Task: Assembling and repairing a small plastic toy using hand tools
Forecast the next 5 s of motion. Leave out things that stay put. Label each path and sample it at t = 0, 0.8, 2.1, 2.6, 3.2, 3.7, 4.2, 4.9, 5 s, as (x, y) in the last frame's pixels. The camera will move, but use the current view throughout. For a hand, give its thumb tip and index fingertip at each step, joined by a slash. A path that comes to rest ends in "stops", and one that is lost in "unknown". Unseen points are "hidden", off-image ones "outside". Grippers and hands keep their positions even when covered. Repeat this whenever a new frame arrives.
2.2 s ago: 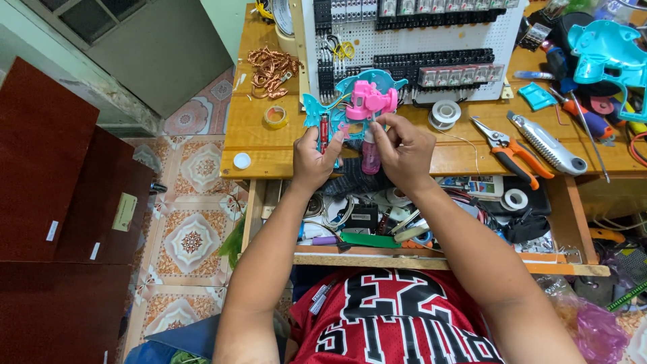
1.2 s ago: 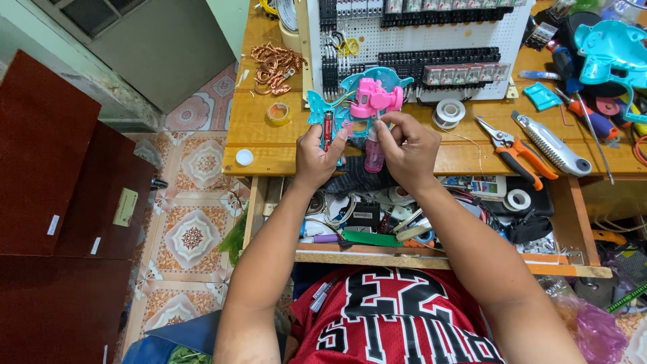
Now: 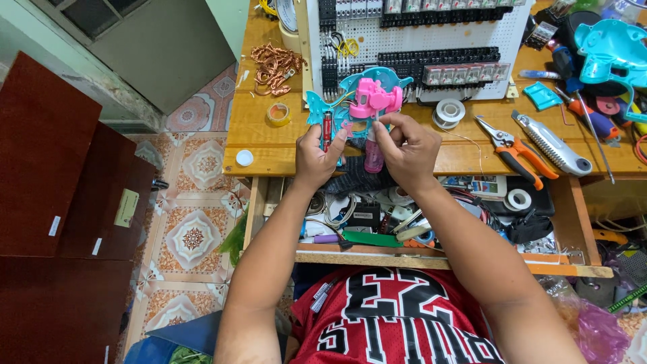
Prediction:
opened blue and pink toy bubble gun: (356, 108) (357, 109) (357, 109) (359, 109) (345, 104) (318, 90) (299, 88) stops
left hand: (343, 131)/(338, 147) (343, 131)/(337, 146) (343, 130)/(337, 147) (344, 131)/(338, 148) (334, 124)/(332, 142) (309, 113)/(312, 127) (295, 112)/(295, 125) stops
right hand: (377, 122)/(379, 120) (379, 120)/(379, 119) (379, 121)/(380, 120) (378, 123)/(379, 122) (393, 111)/(388, 106) (376, 124)/(374, 116) (352, 152)/(347, 123) (348, 153)/(358, 122) (348, 153)/(351, 129)

